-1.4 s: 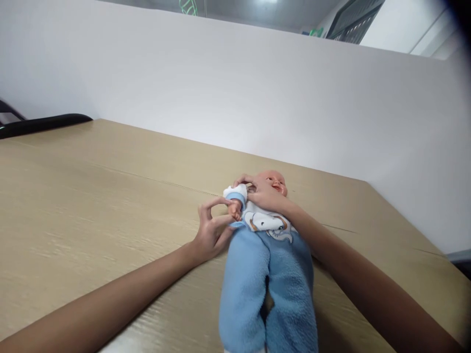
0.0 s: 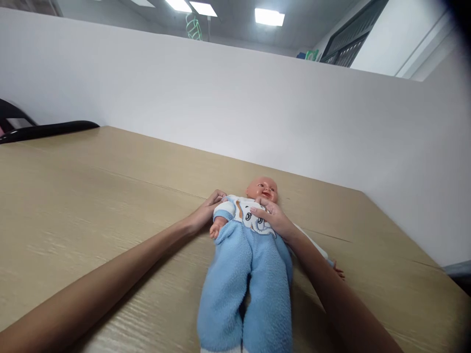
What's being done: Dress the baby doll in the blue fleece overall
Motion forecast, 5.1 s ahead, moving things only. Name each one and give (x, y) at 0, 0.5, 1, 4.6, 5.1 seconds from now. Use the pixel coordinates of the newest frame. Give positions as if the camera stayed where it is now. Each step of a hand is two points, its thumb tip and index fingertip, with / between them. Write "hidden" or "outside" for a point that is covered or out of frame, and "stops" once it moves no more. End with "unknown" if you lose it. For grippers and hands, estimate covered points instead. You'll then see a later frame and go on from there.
left hand: (229, 198)/(226, 202) (238, 202)/(235, 200) unknown
right hand: (249, 209)/(257, 211) (254, 207)/(261, 210) (259, 206)/(263, 208) unknown

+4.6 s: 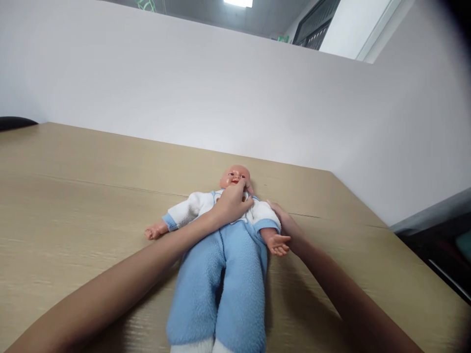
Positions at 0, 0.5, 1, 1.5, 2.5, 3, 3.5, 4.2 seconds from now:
blue fleece overall: (223, 261) (223, 263) (223, 263) (224, 264) (226, 264) (226, 264) (226, 270) (224, 263)
left hand: (249, 198)/(252, 194) (254, 200)/(253, 197) (255, 200)/(254, 195) (253, 201)/(250, 194) (198, 217)/(201, 219) (200, 223)/(196, 225) (221, 208)/(220, 206) (269, 218)/(269, 205)

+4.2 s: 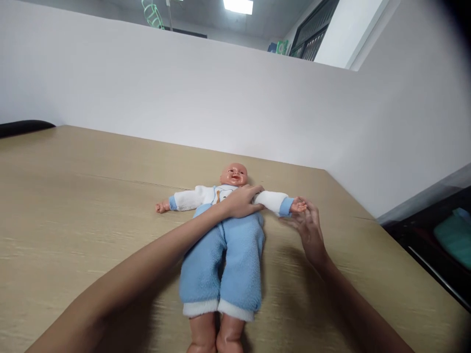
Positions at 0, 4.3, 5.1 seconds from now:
baby doll in white shirt: (229, 216) (212, 202) hidden
blue fleece overall: (224, 244) (189, 234) hidden
left hand: (263, 206)/(264, 196) (218, 158)/(223, 163) unknown
right hand: (305, 212)/(300, 199) (259, 235)/(259, 234) (260, 237)/(259, 235)

